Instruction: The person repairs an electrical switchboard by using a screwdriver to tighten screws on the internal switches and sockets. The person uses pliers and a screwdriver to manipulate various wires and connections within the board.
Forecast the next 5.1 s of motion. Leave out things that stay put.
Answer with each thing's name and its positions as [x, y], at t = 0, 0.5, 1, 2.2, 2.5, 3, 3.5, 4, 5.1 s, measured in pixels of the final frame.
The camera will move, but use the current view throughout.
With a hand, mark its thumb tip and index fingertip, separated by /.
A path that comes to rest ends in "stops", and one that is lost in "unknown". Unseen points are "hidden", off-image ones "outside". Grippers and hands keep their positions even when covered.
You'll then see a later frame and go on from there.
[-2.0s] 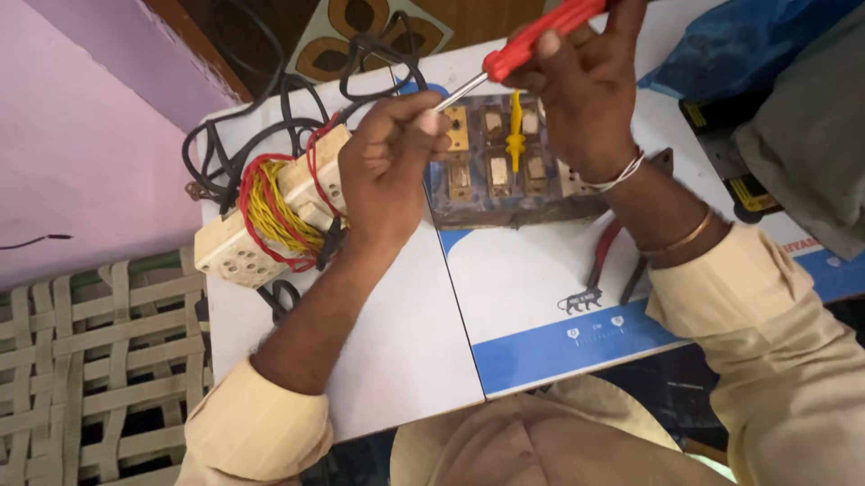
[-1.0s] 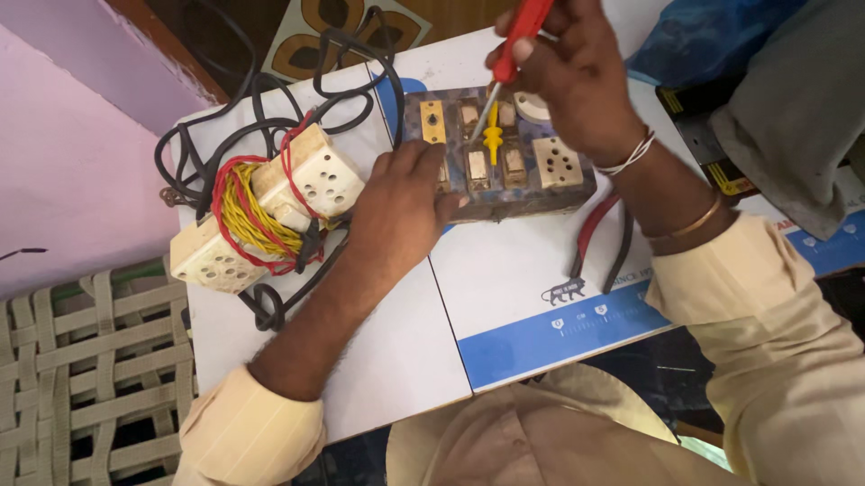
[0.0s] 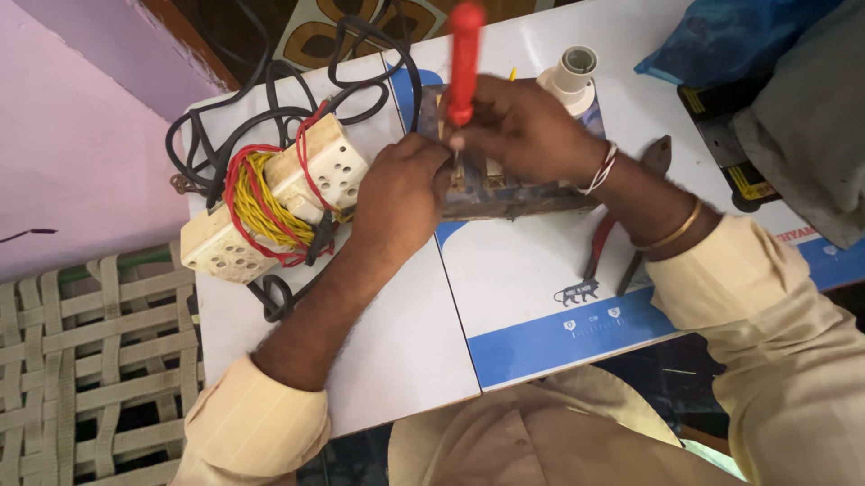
red-handled screwdriver: [462, 92] [468, 83] [491, 76] [647, 39] [594, 41] [532, 76] [530, 86] [530, 96] [528, 103]
left hand: [445, 175]/[448, 152] [453, 197]/[452, 150] [455, 199]/[458, 149] [499, 218]/[483, 151] [498, 216]/[487, 153] [481, 195]/[487, 157] [481, 191]/[491, 156] [480, 190]/[488, 161] [465, 195]/[484, 160]
right hand: [454, 144]/[443, 113] [460, 131]/[457, 94] [471, 120]/[472, 96] [646, 69]/[663, 28] [609, 78]/[622, 6] [513, 118]/[512, 87] [514, 127]/[507, 100] [513, 141]/[509, 109] [503, 147]/[504, 111]

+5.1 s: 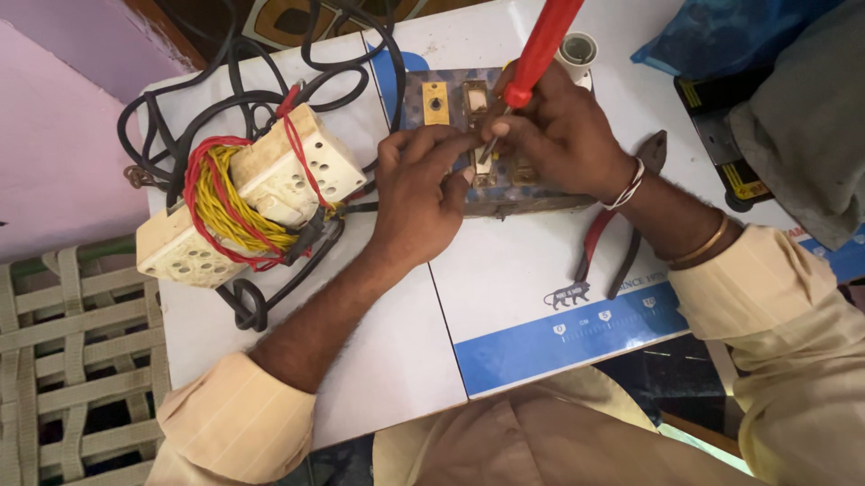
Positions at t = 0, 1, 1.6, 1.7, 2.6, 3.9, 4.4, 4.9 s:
red-handled screwdriver: [524, 81] [512, 88] [503, 96] [501, 104] [574, 41] [588, 103] [589, 69] [589, 69]
yellow fish-shaped screwdriver: hidden hidden hidden hidden [503, 118] [503, 102] [572, 116] [596, 113]
left hand: [454, 180]/[475, 143] [467, 199]/[475, 145] [467, 202]/[475, 146] [467, 203]/[476, 144] [485, 197]/[499, 169] [454, 154]/[467, 144] [486, 167]/[479, 147] [501, 172]/[486, 156]
right hand: [497, 129]/[499, 90] [497, 139]/[489, 100] [489, 148]/[481, 113] [491, 148]/[483, 112] [589, 89]/[569, 73] [595, 121]/[598, 81] [527, 162]/[503, 136] [530, 168]/[526, 152]

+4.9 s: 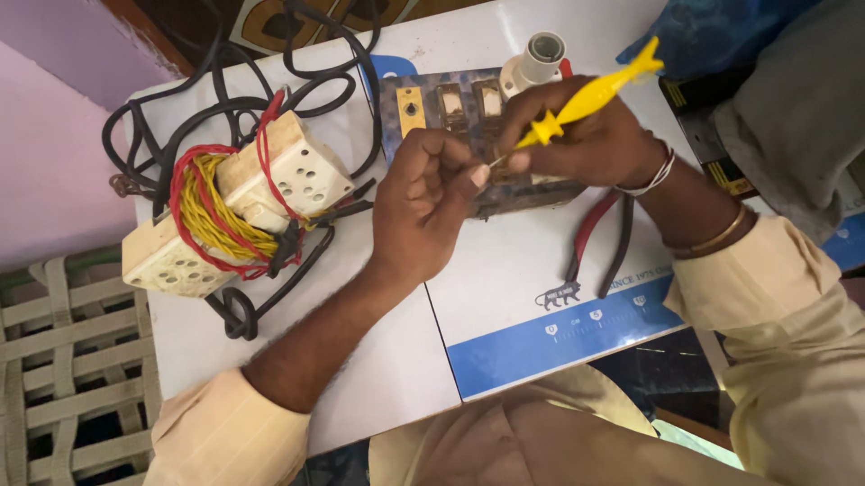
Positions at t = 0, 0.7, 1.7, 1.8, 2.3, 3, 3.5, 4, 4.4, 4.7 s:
red-handled screwdriver: [566, 68] [566, 68] [566, 68] [566, 68] [566, 68] [566, 68] [566, 68] [588, 70] [580, 74] [583, 76]
yellow fish-shaped screwdriver: [568, 115] [572, 113] [549, 117] [553, 113] [558, 109] [573, 125] [571, 146] [566, 177] stops
left hand: [480, 174]/[464, 159] [469, 174]/[465, 145] [487, 205]/[472, 149] [487, 205]/[472, 148] [487, 204]/[473, 146] [487, 203]/[470, 146] [490, 204]/[471, 145] [488, 206]/[485, 147] stops
right hand: [509, 170]/[505, 154] [533, 144]/[521, 139] [513, 135]/[505, 122] [514, 133]/[505, 121] [514, 127]/[505, 113] [591, 103]/[569, 88] [571, 96]/[581, 55] [620, 53]/[637, 31] [597, 66]/[620, 44] [602, 69]/[620, 50]

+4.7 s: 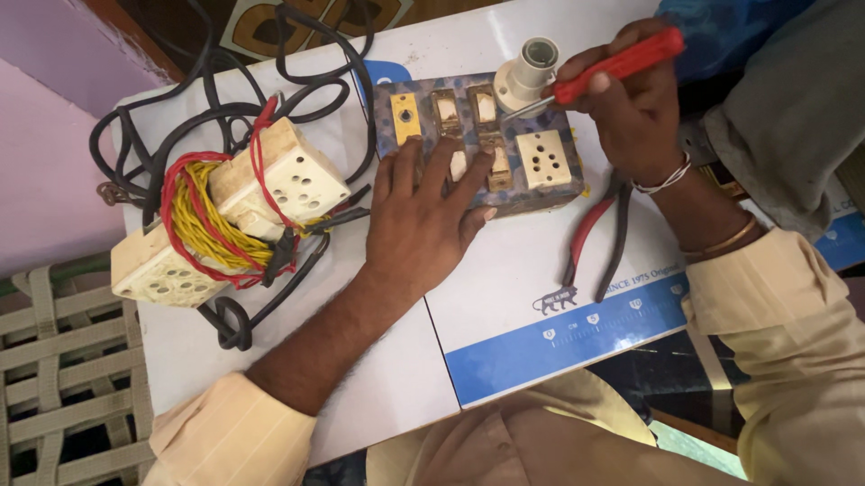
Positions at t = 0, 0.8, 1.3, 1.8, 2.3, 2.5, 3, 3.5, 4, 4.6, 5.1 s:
red-handled screwdriver: [585, 84] [580, 105] [582, 122] [569, 126] [552, 104] [545, 93] [529, 95] [545, 121] stops
right hand: [599, 75]/[617, 55] [563, 112]/[572, 100] [556, 130]/[566, 123] [554, 131]/[557, 123] [531, 123]/[527, 103] [524, 111]/[520, 96] [490, 131]/[487, 113] [490, 138]/[487, 130] stops

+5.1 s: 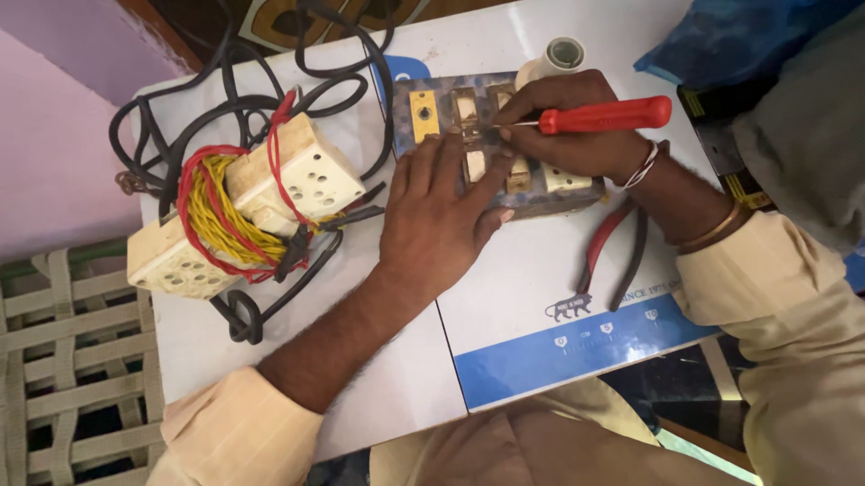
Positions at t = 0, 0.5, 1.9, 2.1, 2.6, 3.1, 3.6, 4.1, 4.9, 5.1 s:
red-handled screwdriver: [570, 120] [577, 113] [562, 120] [562, 120] [561, 119] [541, 86] [492, 58] [490, 17] [493, 60] [491, 56]
left hand: [506, 214]/[508, 154] [505, 213]/[505, 150] [507, 213]/[507, 155] [504, 213]/[507, 155] [506, 214]/[505, 155] [509, 216]/[506, 155] [500, 205]/[499, 150] [505, 43]/[483, 5] [438, 156]/[450, 146] [440, 160]/[454, 145]
right hand: [507, 134]/[504, 122] [508, 133]/[504, 123] [500, 137]/[496, 123] [497, 137]/[491, 121] [499, 138]/[496, 127] [500, 129]/[493, 117] [488, 113]/[475, 93] [499, 96]/[483, 53] [509, 49]/[490, 6] [503, 48]/[487, 2]

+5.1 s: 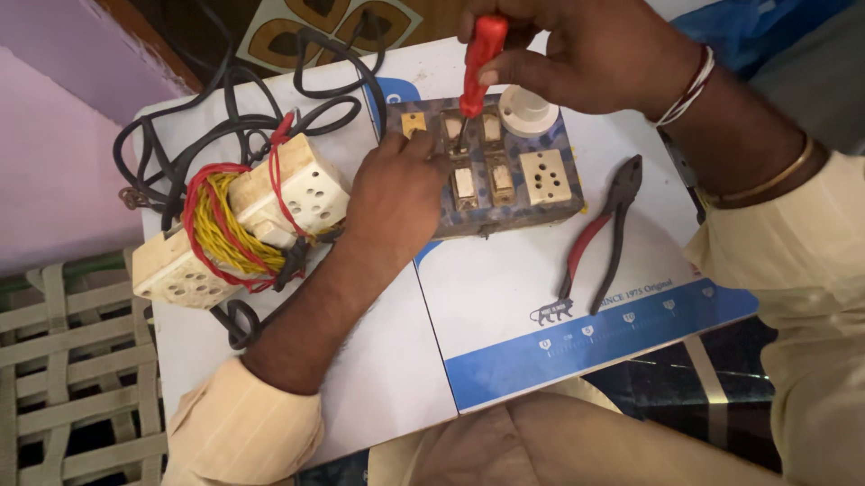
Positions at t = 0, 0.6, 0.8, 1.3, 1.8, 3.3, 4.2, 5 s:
red-handled screwdriver: [474, 84] [461, 86] [469, 93] [472, 82] [464, 85] [527, 51] [532, 84] [531, 95]
right hand: [486, 76]/[469, 35] [470, 99]/[432, 48] [470, 90]/[449, 38] [484, 88]/[472, 19] [471, 90]/[452, 38] [535, 43]/[540, 40] [545, 82]/[555, 5] [547, 101]/[531, 21]

